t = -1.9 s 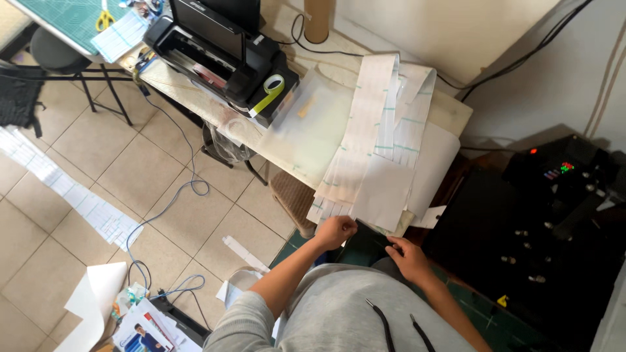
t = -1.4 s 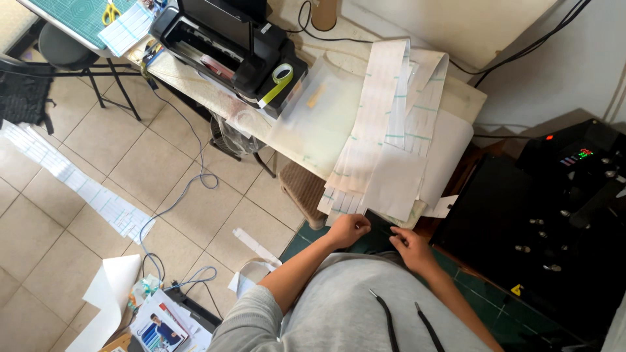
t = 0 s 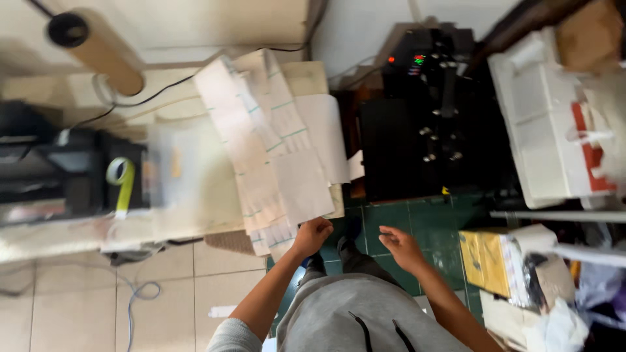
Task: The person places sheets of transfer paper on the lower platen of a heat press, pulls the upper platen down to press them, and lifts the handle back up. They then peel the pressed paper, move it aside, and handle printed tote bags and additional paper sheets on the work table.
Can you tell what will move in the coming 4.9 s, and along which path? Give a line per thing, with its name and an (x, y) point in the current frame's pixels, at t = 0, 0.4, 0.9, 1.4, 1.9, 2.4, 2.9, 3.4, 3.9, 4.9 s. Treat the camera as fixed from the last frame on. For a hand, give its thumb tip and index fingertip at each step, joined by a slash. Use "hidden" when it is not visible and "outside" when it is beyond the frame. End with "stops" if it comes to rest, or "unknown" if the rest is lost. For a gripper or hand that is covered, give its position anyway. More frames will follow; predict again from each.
left hand: (331, 229)/(329, 226) (349, 225)/(348, 222) (372, 239)/(370, 236) (394, 252)/(391, 249) (427, 251)/(423, 249) (486, 215)/(480, 213) (466, 194)/(462, 194) (448, 178)/(442, 180) (450, 203)/(444, 205) (477, 184)/(463, 171)
right hand: (380, 237)/(379, 227) (400, 242)/(401, 232) (402, 245)/(401, 231) (432, 256)/(430, 241) (455, 261)/(453, 248) (492, 233)/(490, 224) (502, 210)/(498, 202) (488, 176)/(481, 165) (483, 188)/(470, 169) (506, 183)/(500, 165)

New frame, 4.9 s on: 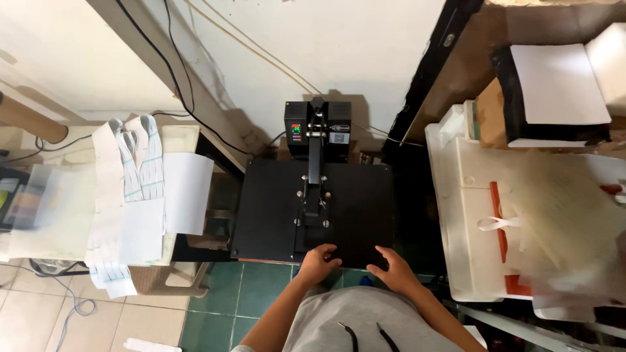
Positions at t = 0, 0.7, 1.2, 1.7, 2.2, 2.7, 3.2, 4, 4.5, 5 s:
left hand: (339, 263)/(333, 246) (287, 238)/(297, 228) (315, 239)/(317, 235) (318, 244)/(318, 239) (296, 244)/(295, 240) (280, 253)/(266, 228) (277, 245)/(267, 240) (329, 281)/(342, 253) (278, 235)/(283, 228) (261, 246)/(261, 227)
right hand: (367, 267)/(377, 246) (330, 245)/(335, 233) (348, 268)/(355, 259) (358, 263)/(365, 251) (343, 253)/(347, 236) (308, 237)/(303, 213) (293, 241)/(292, 219) (300, 253)/(301, 231) (328, 258)/(335, 257) (349, 255)/(356, 244)

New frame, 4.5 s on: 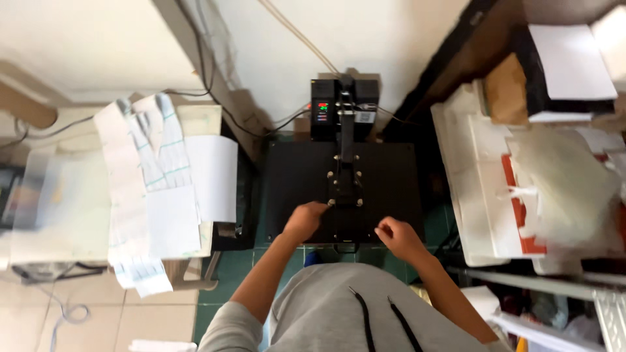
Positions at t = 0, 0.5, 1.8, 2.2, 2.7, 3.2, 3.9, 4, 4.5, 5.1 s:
left hand: (324, 214)/(327, 206) (306, 227)/(303, 207) (338, 261)/(326, 239) (333, 269)/(319, 250) (330, 266)/(316, 251) (331, 260)/(323, 247) (338, 275)/(329, 263) (338, 281)/(327, 269) (332, 310)/(315, 297) (310, 277)/(299, 259)
right hand: (377, 232)/(382, 231) (395, 228)/(399, 217) (382, 252)/(385, 235) (371, 257)/(371, 239) (372, 253)/(372, 235) (379, 256)/(379, 237) (391, 269)/(388, 246) (389, 273)/(387, 250) (363, 276)/(357, 256) (348, 256)/(344, 240)

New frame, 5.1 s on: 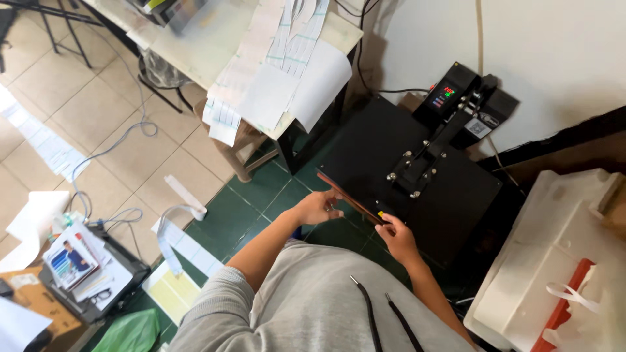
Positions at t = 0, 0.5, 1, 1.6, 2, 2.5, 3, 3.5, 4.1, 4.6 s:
left hand: (340, 215)/(340, 198) (343, 185)/(343, 178) (334, 183)/(337, 177) (317, 164)/(313, 158) (321, 172)/(318, 169) (338, 177)/(337, 172) (320, 185)/(319, 181) (295, 187)/(294, 183) (300, 194)/(301, 183) (315, 196)/(317, 188)
right hand: (378, 227)/(383, 215) (375, 230)/(385, 220) (360, 190)/(372, 181) (361, 188)/(370, 179) (368, 195)/(380, 187) (371, 204)/(380, 199) (364, 215)/(371, 210) (345, 211)/(351, 206) (337, 218)/(343, 211) (345, 226)/(354, 221)

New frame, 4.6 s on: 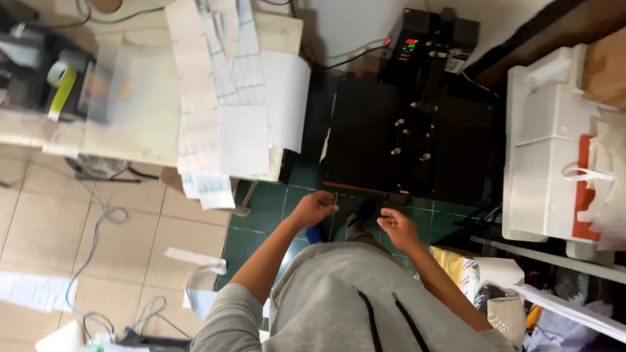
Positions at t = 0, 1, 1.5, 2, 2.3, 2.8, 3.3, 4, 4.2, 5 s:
left hand: (336, 208)/(331, 198) (345, 188)/(341, 181) (337, 175)/(332, 170) (317, 179)/(312, 174) (306, 182)/(301, 177) (303, 191)/(299, 187) (326, 194)/(323, 189) (367, 208)/(363, 201) (387, 219)/(383, 211) (415, 232)/(408, 223)
right hand: (377, 219)/(380, 209) (384, 200)/(386, 190) (382, 187)/(384, 177) (369, 187)/(372, 176) (357, 189)/(359, 178) (359, 194)/(362, 181) (381, 212)/(385, 200) (411, 223)/(415, 212) (433, 232)/(435, 222) (464, 242)/(466, 230)

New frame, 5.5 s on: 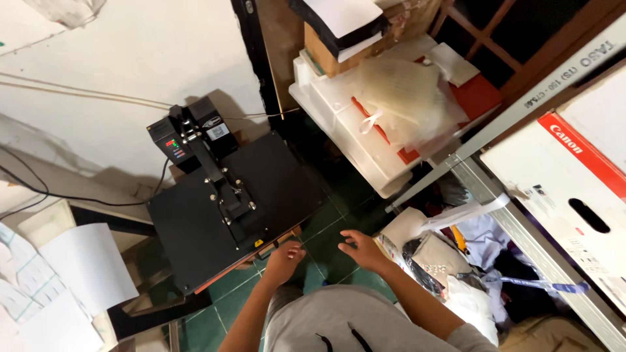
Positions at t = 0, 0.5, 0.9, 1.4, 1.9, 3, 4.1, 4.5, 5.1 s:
left hand: (304, 251)/(301, 243) (292, 254)/(286, 244) (257, 275)/(249, 267) (253, 301)/(243, 296) (268, 278)/(255, 268) (275, 253)/(262, 238) (273, 247)/(243, 219) (279, 246)/(270, 236) (278, 245)/(276, 243)
right hand: (338, 245)/(340, 231) (328, 248)/(329, 232) (296, 251)/(294, 235) (286, 269)/(280, 255) (307, 257)/(303, 239) (308, 247)/(303, 226) (276, 231)/(279, 210) (252, 217)/(260, 208) (257, 214)/(259, 227)

